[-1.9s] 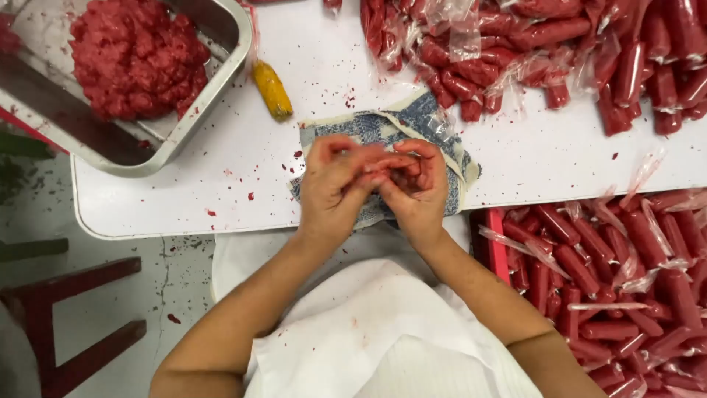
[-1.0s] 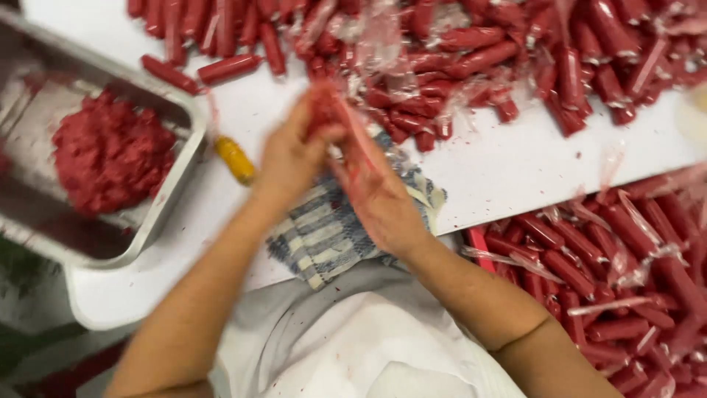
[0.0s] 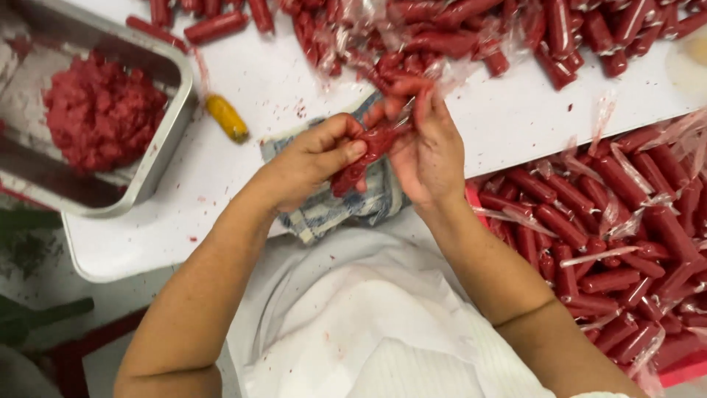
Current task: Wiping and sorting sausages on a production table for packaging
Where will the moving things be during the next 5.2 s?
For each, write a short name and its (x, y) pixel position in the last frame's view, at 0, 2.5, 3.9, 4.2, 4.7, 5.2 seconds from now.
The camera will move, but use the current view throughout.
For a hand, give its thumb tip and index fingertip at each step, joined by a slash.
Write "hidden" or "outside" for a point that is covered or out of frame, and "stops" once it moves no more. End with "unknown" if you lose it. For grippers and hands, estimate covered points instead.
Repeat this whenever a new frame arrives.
red sausage in plastic casing: (368, 153) (205, 260) (321, 189) (319, 213) (296, 168) (324, 187)
left hand: (363, 147)/(359, 151) (195, 261)/(233, 262) (315, 246)/(329, 258) (306, 248)/(309, 253) (336, 183)/(344, 203) (313, 213)/(320, 218)
right hand: (425, 91)/(399, 91) outside/(74, 31) (303, 241)/(311, 233) (330, 244)/(325, 256) (330, 161)/(334, 171) (330, 207)/(335, 211)

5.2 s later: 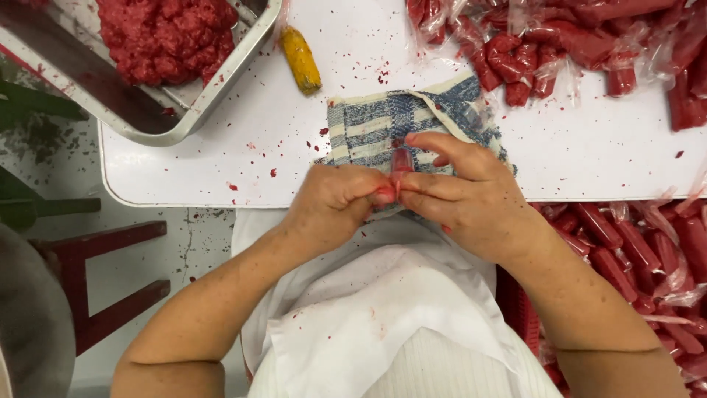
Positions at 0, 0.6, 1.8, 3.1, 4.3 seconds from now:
yellow pricking tool: (300, 60) (326, 83) (359, 136) (312, 80) (314, 51)
red sausage in plastic casing: (400, 168) (430, 134) (436, 127) (430, 125) (405, 146)
left hand: (376, 191)/(385, 201) (313, 107)/(322, 61) (357, 146)/(370, 120) (326, 99)/(314, 48) (409, 147)/(415, 151)
right hand: (405, 194)/(405, 198) (463, 131)/(464, 132) (462, 122)/(463, 124) (456, 120)/(456, 111) (403, 139)/(401, 115)

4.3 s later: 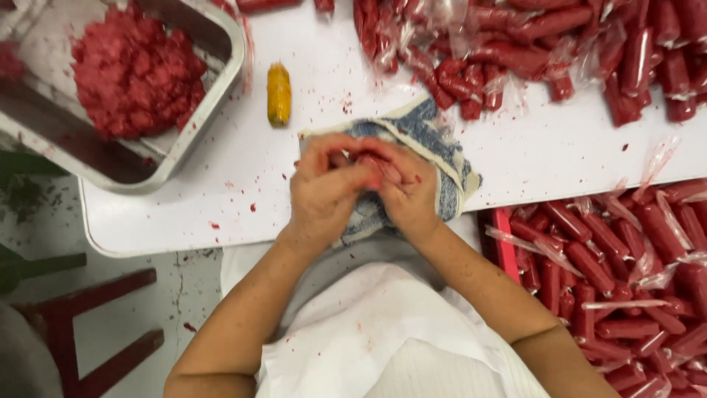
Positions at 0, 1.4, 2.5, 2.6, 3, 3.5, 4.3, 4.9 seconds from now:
red sausage in plastic casing: hidden hidden (464, 153) (464, 147) (478, 134) (435, 143) (334, 205) (275, 246)
left hand: (372, 172)/(379, 175) outside (357, 21)/outside outside outside (440, 155)/(437, 135) (346, 218)/(323, 217) (285, 262)/(268, 255)
right hand: (368, 165)/(364, 144) (505, 127)/(481, 117) (544, 108)/(521, 116) (560, 93)/(527, 116) (589, 66)/(561, 90) (517, 72)/(492, 65) (356, 181)/(359, 196) (275, 218)/(304, 217)

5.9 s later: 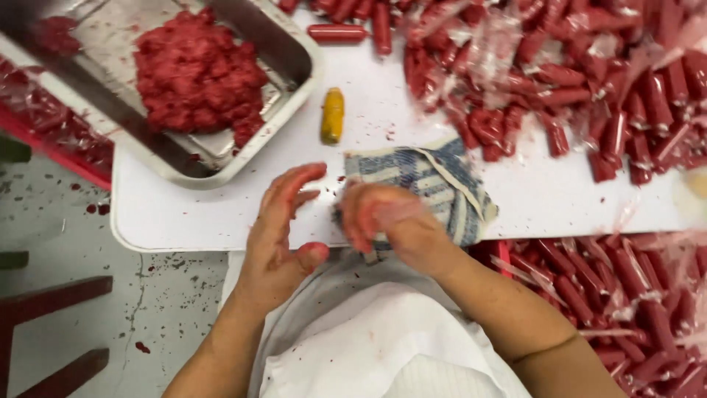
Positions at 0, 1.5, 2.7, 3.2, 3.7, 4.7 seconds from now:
red sausage in plastic casing: (365, 221) (400, 241) (422, 204) (433, 195) (437, 189) hidden
left hand: (328, 254)/(315, 171) (375, 284)/(361, 289) (416, 197)/(413, 199) (451, 222)/(421, 195) (447, 194)/(449, 191) outside
right hand: (374, 213)/(373, 240) (422, 278)/(402, 287) (438, 208)/(427, 212) (448, 212)/(432, 194) (431, 197)/(442, 179) (586, 143)/(570, 140)

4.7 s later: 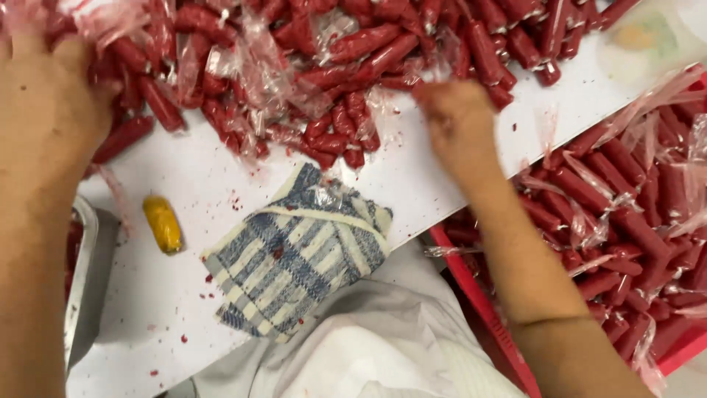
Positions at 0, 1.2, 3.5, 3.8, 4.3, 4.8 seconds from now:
red sausage in plastic casing: hidden (459, 46) (191, 387) outside (123, 386) (202, 338)
left hand: (117, 85)/(85, 59) (303, 265)/(311, 246) outside outside outside/(145, 336) (128, 381)/(171, 361)
right hand: (433, 98)/(415, 104) (445, 52)/(450, 50) (242, 337)/(175, 295) (95, 383)/(48, 339) (105, 393)/(160, 389) (247, 314)/(244, 322)

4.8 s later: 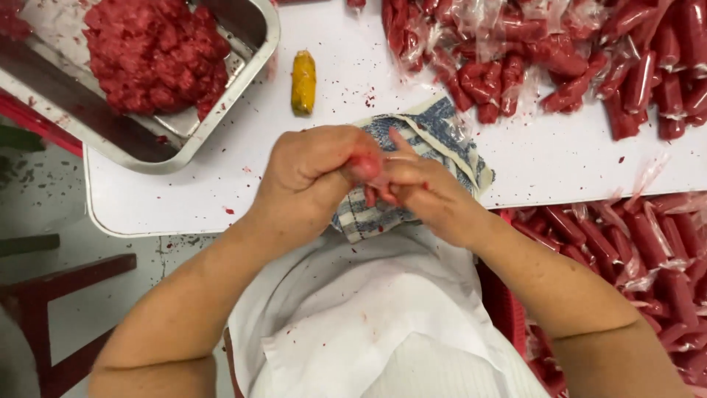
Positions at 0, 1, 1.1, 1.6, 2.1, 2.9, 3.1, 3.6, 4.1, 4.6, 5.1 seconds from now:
red sausage in plastic casing: (369, 177) (385, 243) (384, 222) (386, 159) (393, 171) (390, 159) (373, 158) (435, 31) hidden hidden hidden
red sausage in plastic casing: hidden hidden hidden hidden hidden hidden hidden hidden (467, 77) (486, 70) (430, 163)
left hand: (355, 161)/(369, 172) (375, 208)/(379, 218) (392, 202)/(399, 213) (379, 180)/(374, 197) (410, 202)/(387, 168) (386, 152)/(376, 148) (387, 166)/(381, 171) (417, 53)/outside outside (503, 87)/(506, 61) (393, 200)/(398, 125)
right hand: (389, 184)/(372, 193) (420, 228)/(420, 231) (418, 197)/(419, 197) (407, 166)/(392, 177) (402, 183)/(389, 176) (376, 167)/(403, 142) (375, 169)/(369, 157) (517, 20)/outside (367, 195)/(367, 135) (494, 188)/(436, 166) (512, 84)/(495, 89)

